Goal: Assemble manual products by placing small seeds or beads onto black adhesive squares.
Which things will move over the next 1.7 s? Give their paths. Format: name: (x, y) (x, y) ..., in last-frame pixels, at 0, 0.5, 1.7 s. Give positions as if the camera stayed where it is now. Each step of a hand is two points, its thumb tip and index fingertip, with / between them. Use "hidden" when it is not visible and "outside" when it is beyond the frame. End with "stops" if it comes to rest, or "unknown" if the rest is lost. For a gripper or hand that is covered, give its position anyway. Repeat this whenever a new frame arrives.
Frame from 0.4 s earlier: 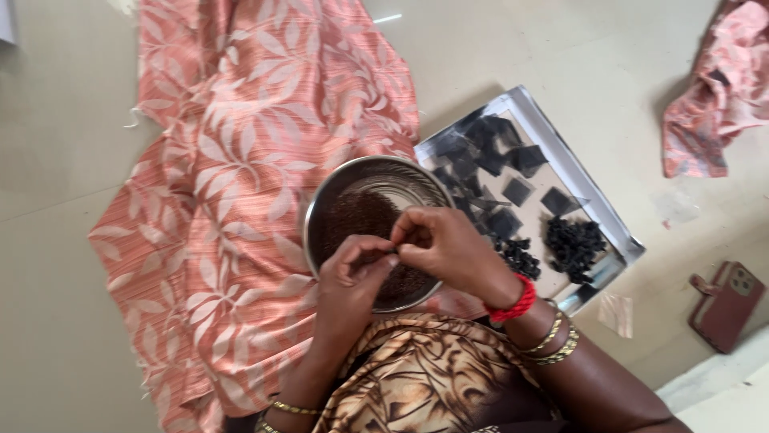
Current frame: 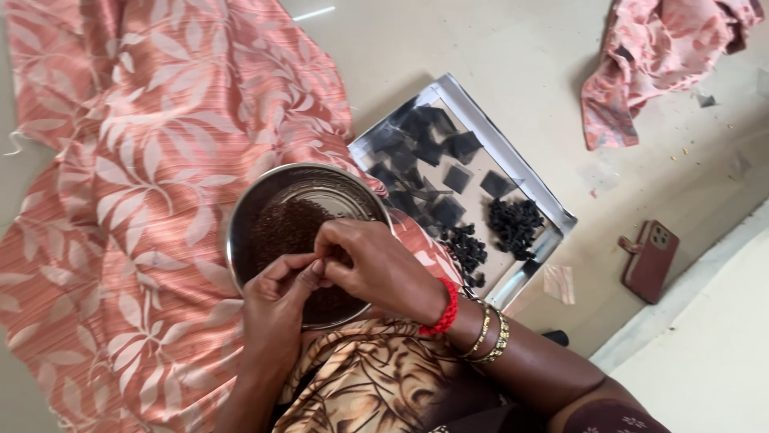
left hand: (318, 266)/(326, 257) (326, 271)/(322, 251) (304, 251)/(314, 246)
right hand: (322, 265)/(328, 252) (341, 259)/(336, 253) (442, 142)/(441, 135)

